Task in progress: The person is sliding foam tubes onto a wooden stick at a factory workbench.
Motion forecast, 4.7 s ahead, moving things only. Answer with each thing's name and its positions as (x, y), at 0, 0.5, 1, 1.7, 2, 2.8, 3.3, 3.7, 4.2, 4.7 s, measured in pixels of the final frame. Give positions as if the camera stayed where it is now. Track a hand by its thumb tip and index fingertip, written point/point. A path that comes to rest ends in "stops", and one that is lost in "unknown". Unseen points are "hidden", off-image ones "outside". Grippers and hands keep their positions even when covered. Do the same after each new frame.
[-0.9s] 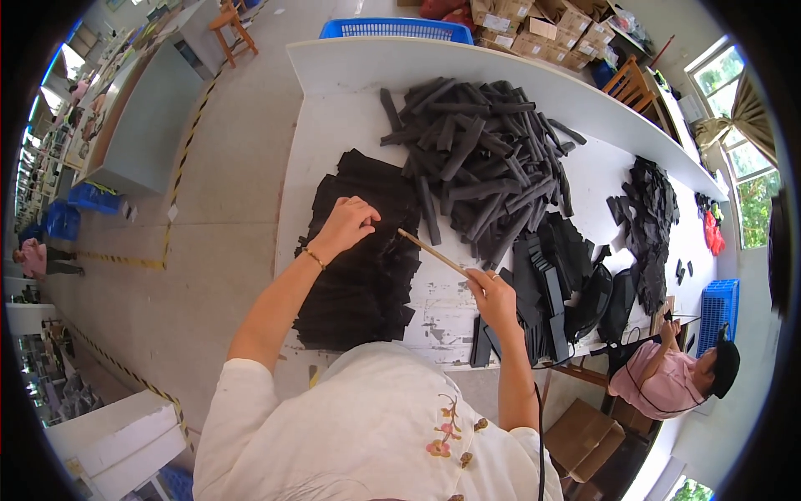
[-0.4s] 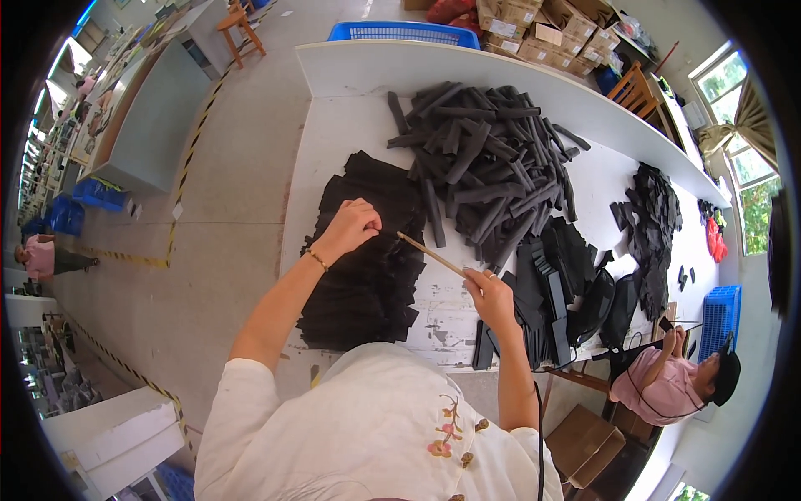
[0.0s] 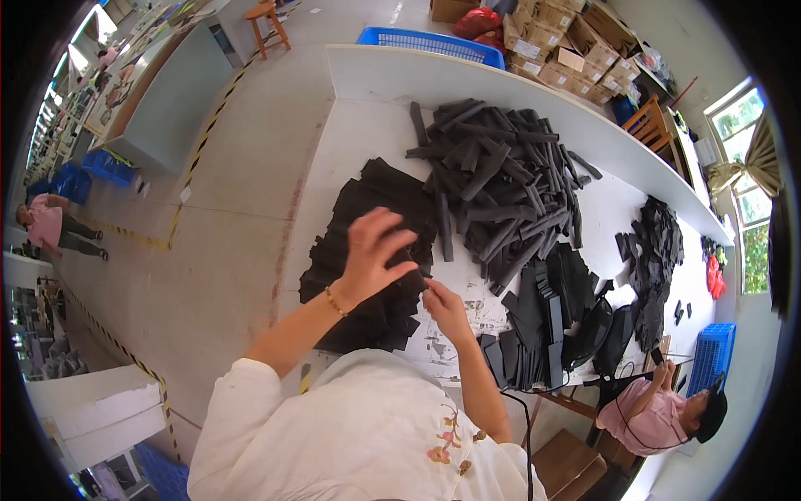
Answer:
wooden stick: (419, 278) (395, 289) (413, 329) (412, 320) (399, 318) (393, 316) (401, 331) (395, 320) (477, 267) (450, 223)
black fabric tube: (407, 266) (385, 273) (389, 276) (392, 266) (366, 256) (364, 256) (368, 278) (362, 268) hidden hidden
left hand: (417, 261)/(415, 244) (381, 248)/(389, 247) (378, 236)/(392, 242) (386, 233)/(400, 238) (374, 240)/(387, 239) (366, 240)/(382, 251) (342, 228)/(356, 227) (355, 244)/(369, 256) (328, 248)/(340, 258) (308, 276)/(319, 286)
right hand: (425, 293)/(420, 281) (402, 306)/(401, 302) (424, 364)/(422, 368) (427, 360)/(423, 368) (418, 362)/(415, 367) (408, 354)/(403, 364) (429, 380)/(430, 384) (423, 366)/(419, 372) (463, 309)/(470, 304) (448, 254)/(453, 251)

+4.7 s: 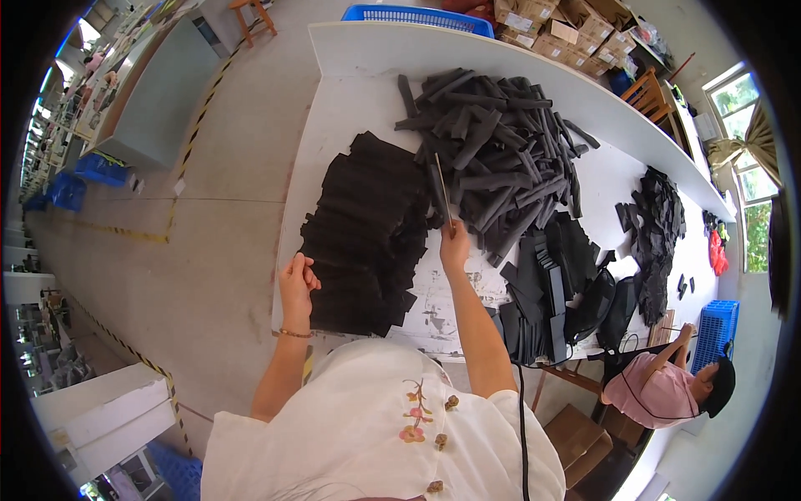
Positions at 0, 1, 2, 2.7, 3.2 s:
wooden stick: (444, 194) (459, 203) (508, 203) (453, 225) (391, 256)
black fabric tube: hidden hidden (390, 272) (404, 291) (404, 286)
left hand: (300, 253)/(311, 263) (444, 249)/(433, 274) (390, 286)/(393, 280) (411, 302)/(401, 279) (398, 291)/(392, 281)
right hand: (444, 226)/(449, 223) (439, 253)/(439, 257) (450, 265)/(446, 264) (419, 295)/(423, 290) (427, 295)/(429, 289)

